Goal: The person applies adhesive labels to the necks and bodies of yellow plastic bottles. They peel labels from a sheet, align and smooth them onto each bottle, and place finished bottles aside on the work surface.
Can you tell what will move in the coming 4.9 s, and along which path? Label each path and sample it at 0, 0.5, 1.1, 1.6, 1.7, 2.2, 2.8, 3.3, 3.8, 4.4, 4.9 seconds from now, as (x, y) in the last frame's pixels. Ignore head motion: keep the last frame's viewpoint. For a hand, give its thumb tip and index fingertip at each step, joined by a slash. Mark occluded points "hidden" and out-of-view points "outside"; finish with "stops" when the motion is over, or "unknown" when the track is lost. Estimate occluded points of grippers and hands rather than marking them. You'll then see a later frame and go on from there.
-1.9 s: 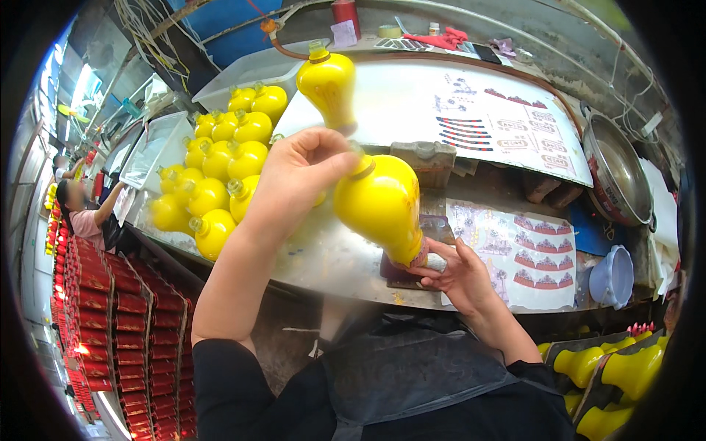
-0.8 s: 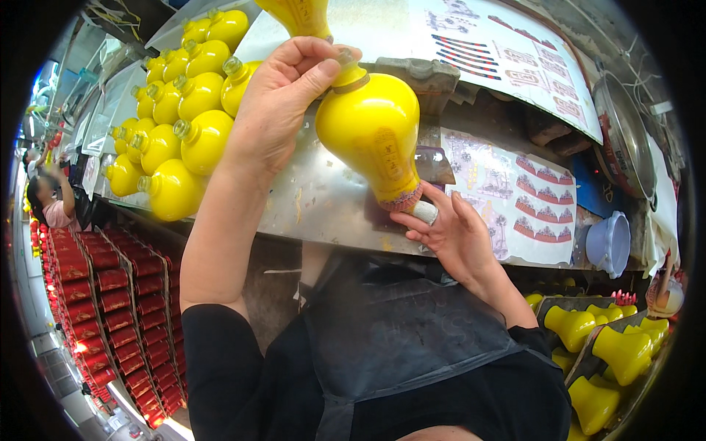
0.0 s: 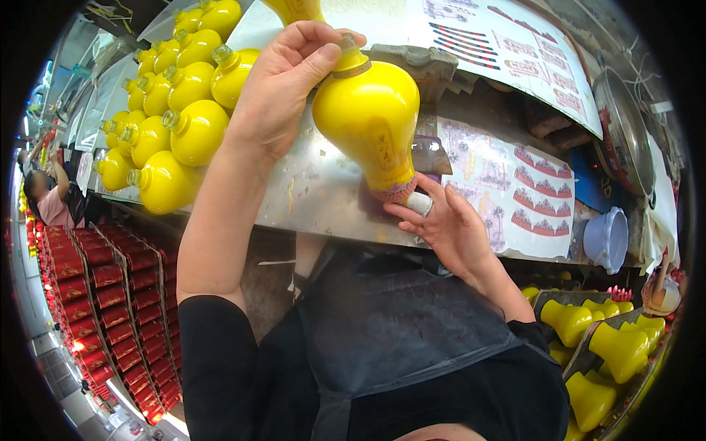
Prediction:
decorated yellow bottle: (368, 121) (368, 122) (371, 125) (365, 133) (363, 137) (353, 151) (151, 279) (155, 287) (154, 302) (208, 277) (233, 268)
left hand: (335, 44)/(340, 37) (330, 49)/(337, 39) (335, 59)/(340, 49) (332, 92)/(319, 86) (326, 99)/(315, 92) (304, 125)/(292, 118) (126, 241)/(123, 244) (129, 266)/(131, 269) (131, 287)/(133, 290) (197, 276)/(196, 279) (231, 272)/(229, 274)
right hand: (446, 182)/(405, 173) (445, 185)/(405, 174) (445, 184)/(407, 175) (445, 186)/(408, 173) (446, 186)/(408, 173) (439, 190)/(404, 173) (369, 181)/(345, 167) (335, 174)/(319, 168) (307, 169)/(302, 161) (348, 136)/(340, 138) (368, 138)/(357, 141)

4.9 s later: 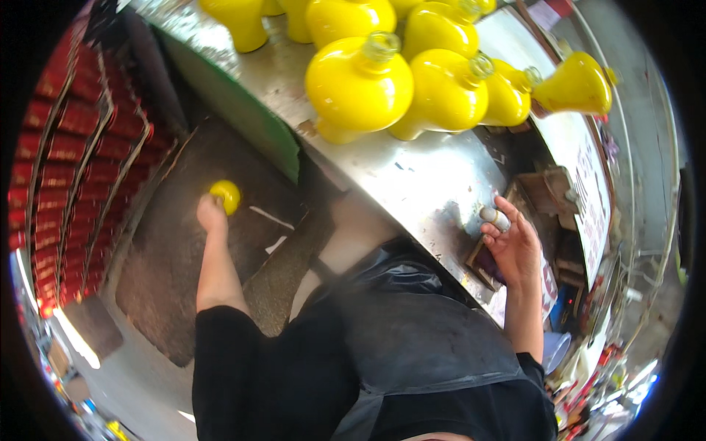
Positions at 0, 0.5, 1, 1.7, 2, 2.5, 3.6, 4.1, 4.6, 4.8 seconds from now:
decorated yellow bottle: (225, 196) (234, 203) (254, 210) (254, 210) hidden hidden hidden hidden hidden hidden
white paper piece: hidden hidden hidden hidden hidden (590, 350) (594, 346) (631, 333) (584, 302) (578, 282)
left hand: (220, 199)/(217, 200) (222, 203)/(219, 198) (248, 185)/(249, 179) (443, 211)/(460, 187) (437, 204)/(452, 176) (421, 189)/(435, 167) (439, 182)/(434, 161) (599, 290)/(627, 278) (620, 307)/(615, 297) (618, 304)/(613, 292)
right hand: (520, 214)/(497, 200) (523, 193)/(516, 176) (512, 181)/(505, 176) (584, 304)/(584, 299) (600, 325)/(603, 323) (588, 359)/(585, 360) (607, 368)/(609, 370) unknown

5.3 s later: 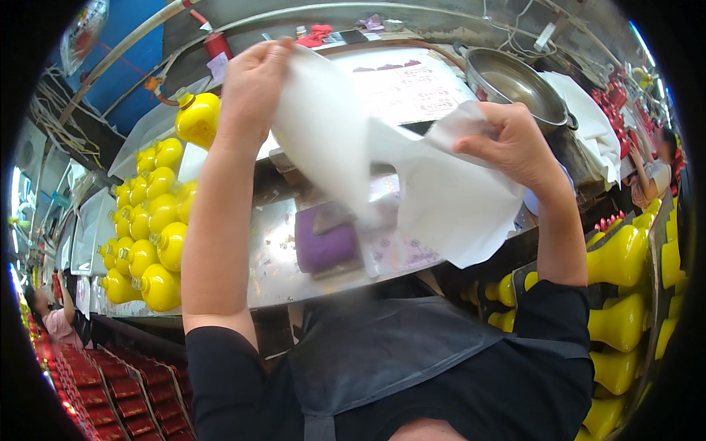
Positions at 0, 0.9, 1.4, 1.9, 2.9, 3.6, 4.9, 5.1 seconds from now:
white paper piece: (322, 123) (208, 115) (276, 121) (311, 156) (311, 154) (312, 184) (291, 202) (300, 209)
torn white paper sheet: (458, 198) (605, 67) hidden hidden hidden hidden hidden hidden
left hand: (286, 39)/(297, 51) (151, 105)/(165, 96) (210, 69)/(230, 69) (274, 129)/(273, 124) (264, 142)/(272, 137) (290, 175)/(295, 162) (291, 205)/(294, 192) (287, 211)/(289, 198)
right hand: (450, 147)/(448, 125) (635, 99)/(636, 109) (528, 59)/(517, 37) (343, 145)/(353, 144) (587, 87)/(585, 94) (634, 123)/(632, 124) (317, 220)/(308, 203) (314, 206)/(308, 177)

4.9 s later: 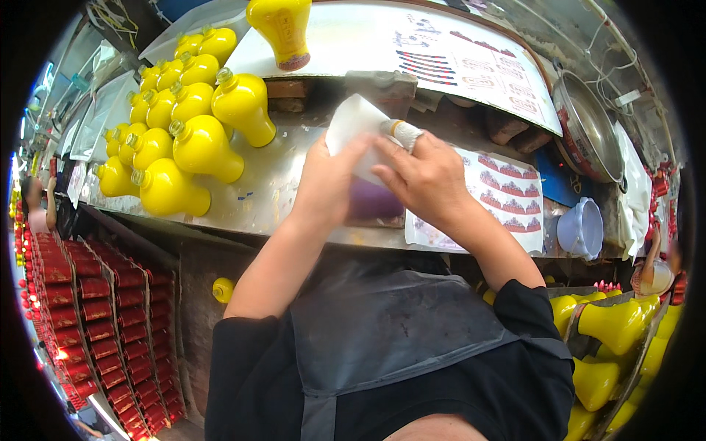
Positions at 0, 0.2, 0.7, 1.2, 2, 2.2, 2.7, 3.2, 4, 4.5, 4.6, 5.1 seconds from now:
white paper piece: (357, 132) (361, 144) (365, 175) (370, 193) (361, 192) (367, 194) (351, 183) (351, 184) (379, 118) outside outside outside
left hand: (363, 134)/(368, 122) (355, 139)/(359, 127) (356, 144)/(362, 145) (372, 180)/(366, 165) (363, 185)/(359, 175) (366, 182)/(357, 178) (360, 183)/(352, 178) (354, 189)/(349, 180) (352, 159)/(344, 156) (327, 158)/(325, 159) (323, 162)/(322, 162) (301, 166)/(301, 168)
right hand: (384, 162)/(382, 140) (389, 145)/(393, 112) (394, 167)/(382, 150) (384, 184)/(380, 169) (382, 190)/(381, 177) (383, 186)/(379, 174) (372, 190)/(369, 177) (377, 191)/(370, 177) (353, 156)/(354, 136) outside outside outside

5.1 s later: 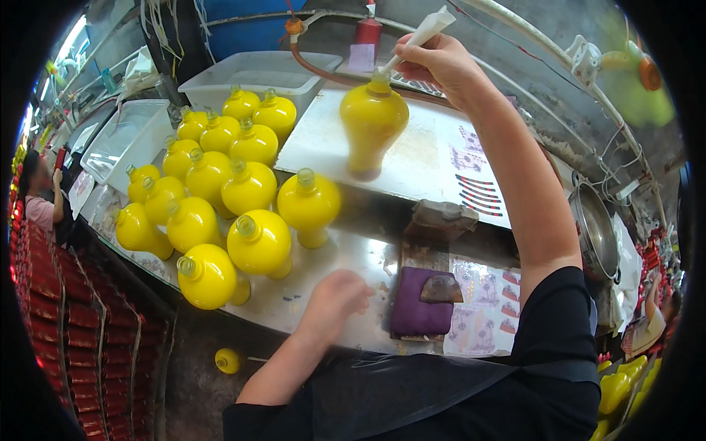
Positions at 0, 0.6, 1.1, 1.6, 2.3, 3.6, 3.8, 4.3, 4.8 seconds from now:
plain yellow bottle: (309, 205) (309, 205) (309, 205) (309, 205) (309, 205) (384, 259) (424, 283) (436, 263) (430, 259)
white paper piece: (424, 33) (385, 41) (386, 45) (378, 37) stops
brown scraper: (441, 290) (441, 290) (441, 290) (441, 290) (441, 290) (440, 289) (461, 283) (478, 317) (460, 314)
left hand: (361, 282)/(359, 283) (351, 284)/(351, 286) (349, 289)/(351, 288) (341, 288)/(340, 289) (341, 278)/(341, 276) (386, 221)/(372, 215) (436, 240)/(424, 228) (457, 208)/(455, 203) (433, 262)/(420, 233)
right hand: (395, 47)/(394, 48) (366, 63)/(372, 67) (378, 83)/(376, 79) (369, 71)/(367, 68) (390, 60)/(392, 50) (426, 281)/(431, 263) (454, 274)/(455, 261) (465, 268)/(459, 249) (449, 276)/(452, 252)

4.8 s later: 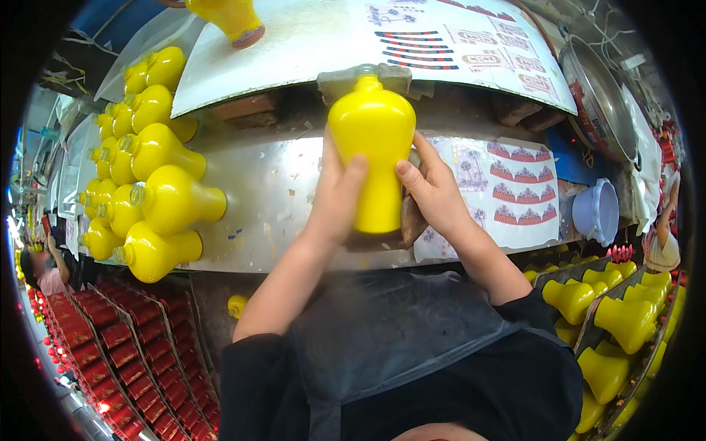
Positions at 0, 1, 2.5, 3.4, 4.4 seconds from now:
brown scraper: (411, 218) (418, 210) (589, 235) (531, 261) (535, 261)
left hand: (361, 152)/(345, 118) (373, 171)/(321, 127) (359, 187)/(323, 142) (361, 192)/(328, 148) (367, 192)/(336, 150)
right hand: (397, 164)/(403, 130) (408, 169)/(421, 119) (601, 203)/(602, 216) (548, 236)/(547, 231) (542, 232)/(537, 249)

